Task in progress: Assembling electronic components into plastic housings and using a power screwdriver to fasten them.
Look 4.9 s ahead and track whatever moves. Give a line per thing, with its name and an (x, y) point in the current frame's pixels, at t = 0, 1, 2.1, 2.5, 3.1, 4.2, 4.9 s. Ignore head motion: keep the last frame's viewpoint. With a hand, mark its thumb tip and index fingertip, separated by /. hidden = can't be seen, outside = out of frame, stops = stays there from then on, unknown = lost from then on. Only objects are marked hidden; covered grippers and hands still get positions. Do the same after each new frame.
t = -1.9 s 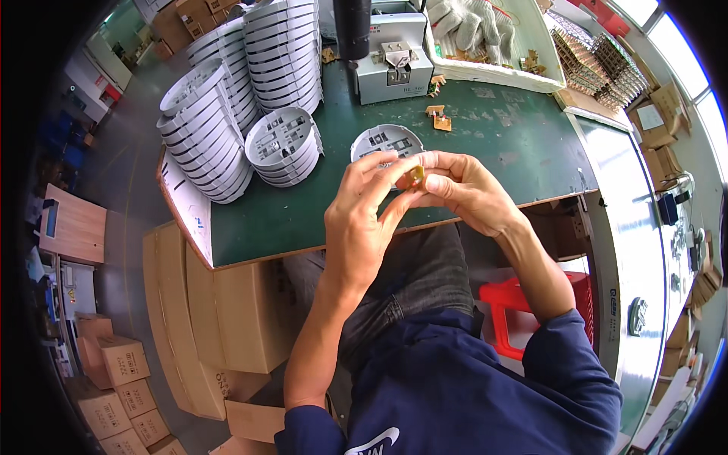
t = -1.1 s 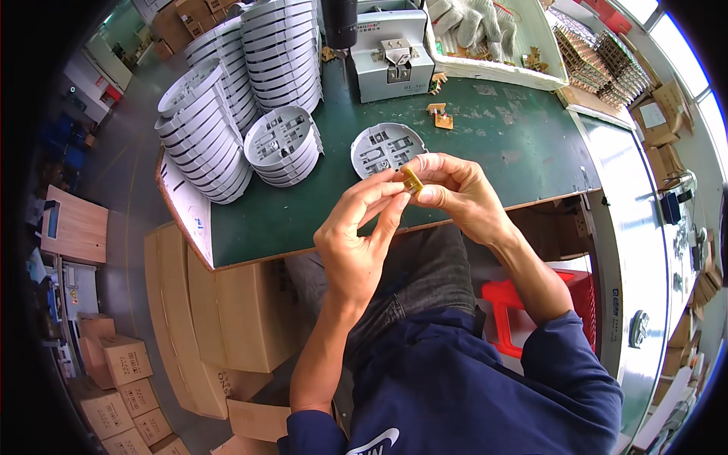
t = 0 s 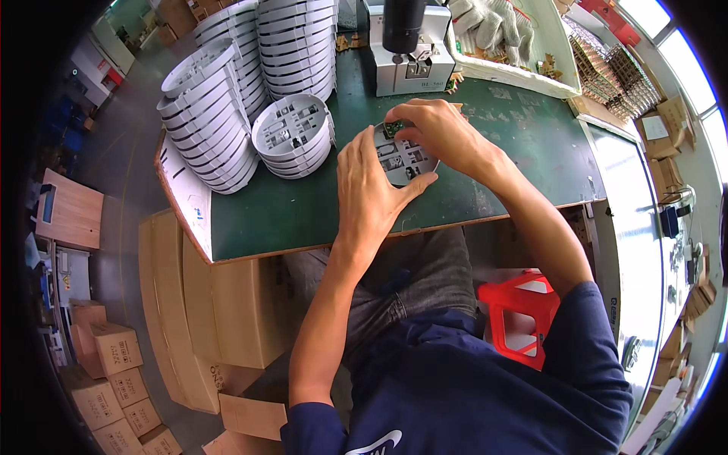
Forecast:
black power screwdriver: (403, 23) (338, 2) (422, 30) (416, 38) (405, 28) outside outside
round grey plastic housing: (403, 155) (400, 155) (406, 150) (406, 150) (405, 151) (655, 304) (655, 304)
round grey plastic housing: (290, 125) (290, 125) (290, 125) (290, 125) (290, 125) (296, 118) (353, 170)
small circuit board: (460, 122) (460, 122) (460, 122) (460, 122) (460, 122) (460, 122) (489, 131)
right hand: (400, 137)/(391, 119) outside (382, 16)/(396, 29) (379, 22)/(392, 35) (360, 33)/(367, 17) (551, 144)/(552, 123) (483, 114)/(475, 112)

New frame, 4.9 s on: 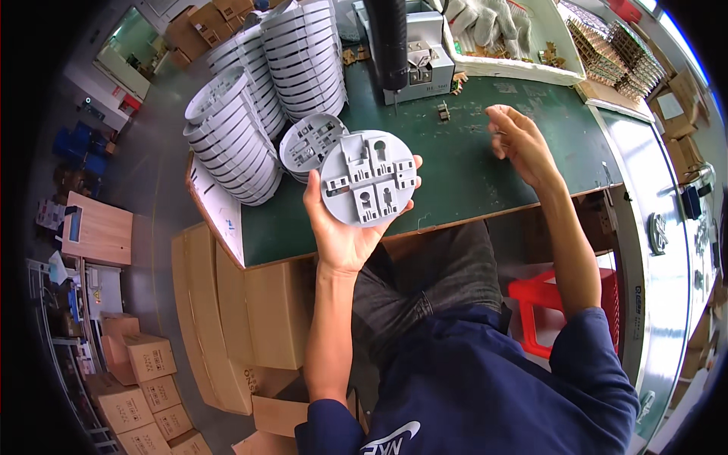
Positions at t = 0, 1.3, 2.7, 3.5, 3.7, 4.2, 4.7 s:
round grey plastic housing: (367, 177) outside hidden hidden hidden hidden hidden
round grey plastic housing: (312, 142) (312, 142) (344, 192) (372, 175) (403, 151) (411, 162) (411, 162)
small circuit board: (496, 127) (487, 121) (486, 131) (485, 128) (482, 129) (457, 150) (448, 170)
left hand: (300, 167)/(380, 140) outside/(265, 444) (282, 202)/(352, 148) (323, 164)/(382, 148) (432, 171)/(391, 129) (452, 181)/(429, 152) (442, 187)/(435, 175)
right hand: (491, 111)/(483, 110) (498, 121)/(489, 107) (486, 142)/(481, 120) (486, 141)/(483, 120) (480, 142)/(477, 120) (456, 168)/(449, 136) (446, 187)/(440, 158)

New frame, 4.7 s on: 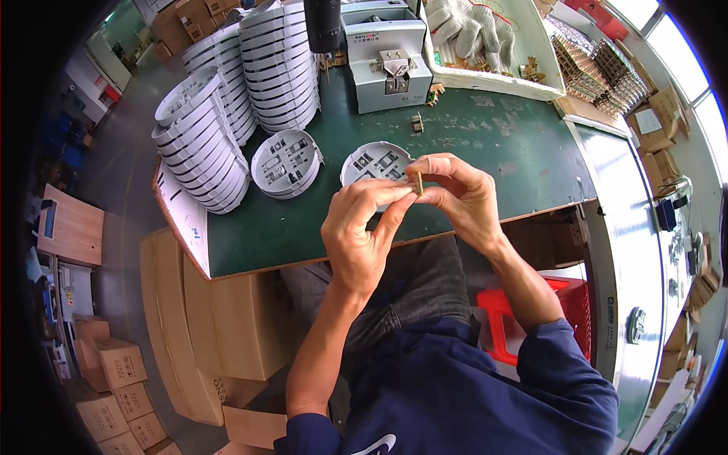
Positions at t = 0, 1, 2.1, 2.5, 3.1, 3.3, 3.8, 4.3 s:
black power screwdriver: (323, 25) (323, 25) (352, 35) (409, 19) (400, 60) (387, 70) (374, 78) (368, 66)
round grey plastic housing: (378, 172) (383, 179) (379, 185) (384, 186) stops
small circuit board: (417, 183) (366, 152) (370, 161) stops
left hand: (411, 199)/(404, 187) (407, 208)/(353, 145) (406, 216)/(358, 161) stops
right hand: (415, 200)/(410, 170) (379, 158)/(367, 138) outside outside (356, 40)/(367, 3) (340, 63)/(347, 76) (329, 86)/(337, 73) (321, 87)/(327, 47)

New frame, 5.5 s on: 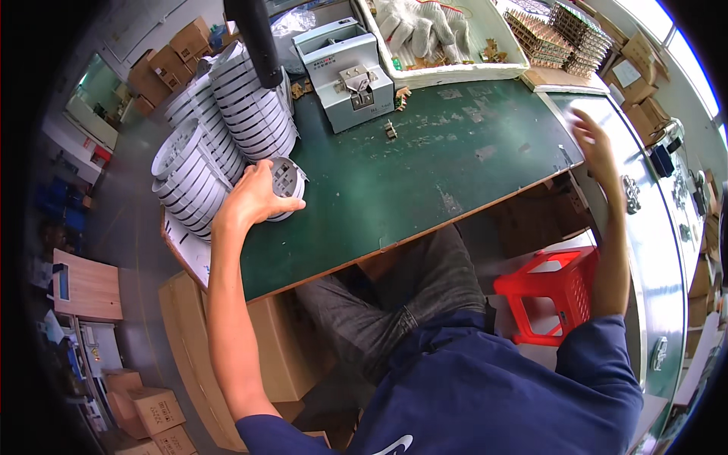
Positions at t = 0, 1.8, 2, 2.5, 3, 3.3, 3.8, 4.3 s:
round grey plastic housing: (281, 182) (258, 412) outside hidden hidden hidden hidden hidden
round grey plastic housing: hidden (284, 187) (284, 187) (284, 187) (302, 180) (317, 202) (330, 198) (368, 189)
small circuit board: (390, 131) hidden (446, 140) (442, 149) (434, 150) (429, 156) (447, 143) (427, 157)
left hand: (299, 208)/(266, 163) (254, 435)/(243, 399) outside (304, 257)/(266, 227) (327, 201)/(285, 167) (260, 211)/(321, 165) (279, 206)/(329, 163) (397, 200)/(363, 158)
right hand: (570, 134)/(570, 114) (454, 132)/(440, 127) (452, 131)/(438, 128) (446, 139)/(432, 137) (433, 154)/(424, 150) (435, 148)/(423, 143) (451, 128)/(435, 130) (427, 170)/(412, 143)

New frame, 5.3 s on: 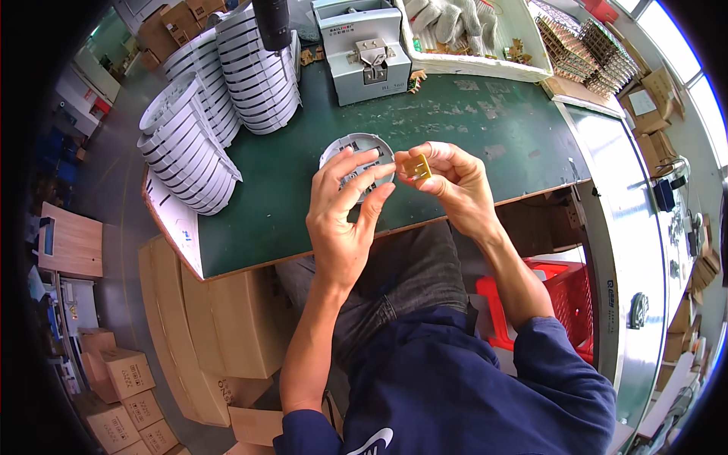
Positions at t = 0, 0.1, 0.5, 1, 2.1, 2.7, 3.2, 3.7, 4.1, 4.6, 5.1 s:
black power screwdriver: (272, 24) (272, 24) (272, 24) (272, 24) (349, 16) (370, 28) (344, 60) (329, 68) (321, 58) (326, 62) (320, 47)
small circuit board: (416, 168) (414, 172) (402, 167) (346, 146) stops
left hand: (389, 186)/(388, 170) (389, 184)/(388, 169) (384, 186)/(371, 161) (390, 190)/(334, 139) (390, 194)/(342, 152) stops
right hand: (420, 186)/(410, 151) (418, 189)/(409, 153) (404, 182)/(392, 152) (357, 152)/(342, 134) outside outside (312, 50)/(328, 48) (294, 74)/(313, 61) (287, 82)/(290, 52) (289, 84)/(293, 55) (285, 76)/(290, 35)

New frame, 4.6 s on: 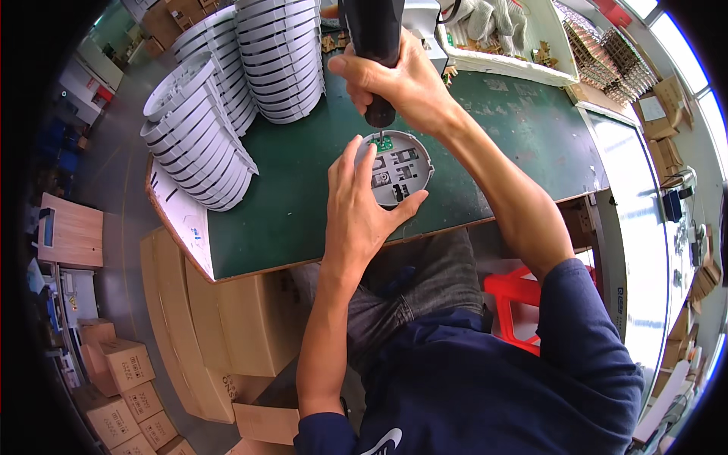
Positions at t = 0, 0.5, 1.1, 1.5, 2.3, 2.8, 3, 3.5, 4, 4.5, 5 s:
black power screwdriver: (377, 48) (366, 31) outside stops
round grey plastic housing: (397, 167) (398, 166) (528, 146) (635, 231) (672, 287) stops
round grey plastic housing: (176, 88) (176, 88) (176, 88) (183, 81) (317, 198) (372, 182) (357, 180) (348, 178) (357, 176) (397, 169) (391, 166)
small circuit board: (382, 143) (382, 143) (468, 97) hidden hidden hidden hidden hidden hidden hidden hidden
small circuit board: hidden hidden hidden hidden (452, 91) (466, 120) (471, 127) (477, 132) (486, 118) (476, 140) (445, 170)
small circuit board: hidden hidden hidden hidden hidden (478, 103) (451, 103) stops
right hand: (324, 70)/(326, 37) (318, 60)/(321, 15) (475, 129)/(468, 98) (640, 226)/(648, 210) (453, 98)/(455, 84) (471, 128)/(466, 113) (475, 132)/(475, 122) (482, 138)/(480, 125) (490, 124)/(490, 118) (490, 152)/(465, 123) (438, 194)/(435, 151)

